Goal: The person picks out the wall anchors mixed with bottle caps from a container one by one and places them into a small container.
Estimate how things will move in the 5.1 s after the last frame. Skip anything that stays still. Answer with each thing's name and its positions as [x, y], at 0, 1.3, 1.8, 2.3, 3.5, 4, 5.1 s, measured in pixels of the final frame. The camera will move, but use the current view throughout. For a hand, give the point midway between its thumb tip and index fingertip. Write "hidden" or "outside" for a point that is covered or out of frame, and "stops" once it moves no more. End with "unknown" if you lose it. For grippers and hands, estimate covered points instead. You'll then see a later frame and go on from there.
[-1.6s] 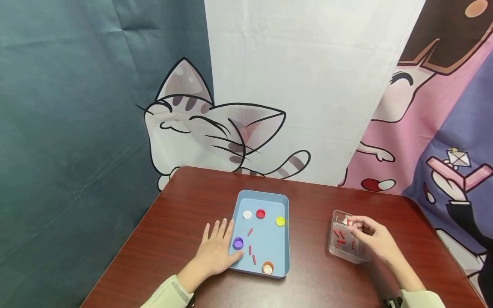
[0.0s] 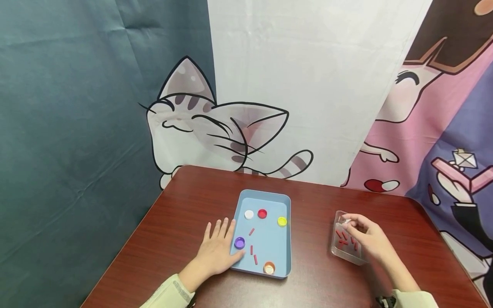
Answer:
right hand: [344, 224] [294, 228] [279, 228] [264, 227] [252, 235] stops

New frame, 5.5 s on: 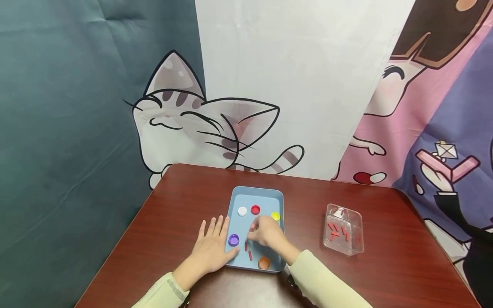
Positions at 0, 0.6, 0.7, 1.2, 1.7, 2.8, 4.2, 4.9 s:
red wall anchor: [251, 228] [266, 228] [267, 228] [275, 228] [285, 231] [315, 227] [349, 217] [356, 215]
right hand: [251, 236] [265, 234] [266, 233] [274, 233] [284, 237] [316, 232] [349, 220] [358, 218]

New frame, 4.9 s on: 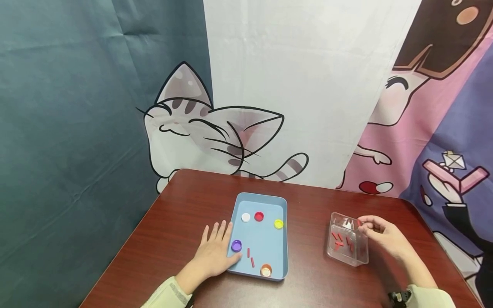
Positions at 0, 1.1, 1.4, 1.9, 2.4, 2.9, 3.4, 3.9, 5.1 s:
red wall anchor: [360, 223] hidden hidden hidden [347, 235] stops
right hand: [362, 226] [329, 225] [320, 227] [306, 230] [294, 235] [283, 239] [275, 241] [267, 244] [252, 249]

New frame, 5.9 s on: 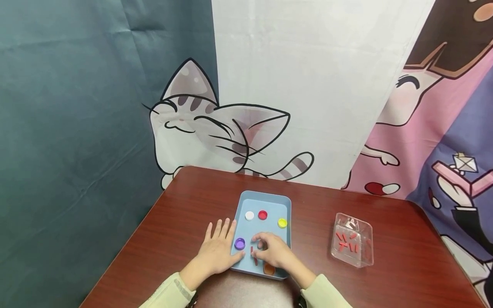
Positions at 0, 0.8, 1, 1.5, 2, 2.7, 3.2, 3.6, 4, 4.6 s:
red wall anchor: [251, 251] [251, 249] [252, 248] [253, 243] [259, 242] [268, 236] [277, 234] [286, 233] [297, 231] [313, 228]
right hand: [251, 251] [251, 253] [251, 253] [253, 249] [258, 247] [267, 241] [276, 239] [286, 237] [299, 236] [313, 233]

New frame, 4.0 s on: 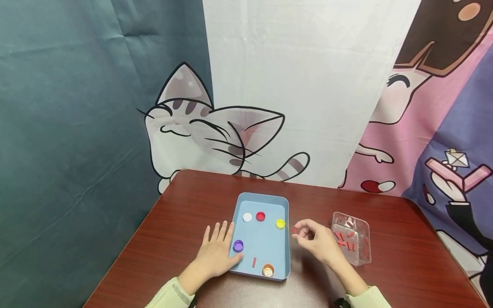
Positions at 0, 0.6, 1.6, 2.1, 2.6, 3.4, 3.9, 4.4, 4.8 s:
red wall anchor: [294, 231] [311, 228] [338, 228] [343, 229] [336, 241] stops
right hand: [297, 236] [311, 233] [339, 234] [343, 232] [345, 230] [317, 229] [301, 234] [290, 239] [281, 242]

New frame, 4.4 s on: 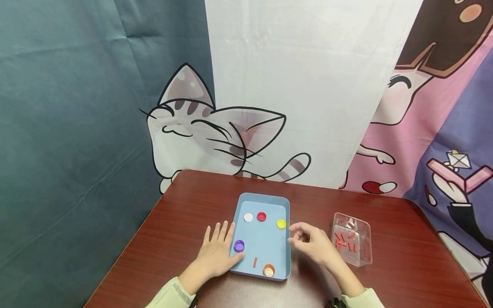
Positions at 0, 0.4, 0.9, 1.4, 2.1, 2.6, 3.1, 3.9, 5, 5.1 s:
red wall anchor: [255, 262] [255, 262] [255, 262] [255, 262] [255, 262] [255, 262] [255, 262] [255, 261] [255, 253] [256, 252]
right hand: [291, 239] [282, 242] [274, 246] [266, 250] [258, 256] [255, 259] [255, 264] [254, 266] [256, 259] [256, 258]

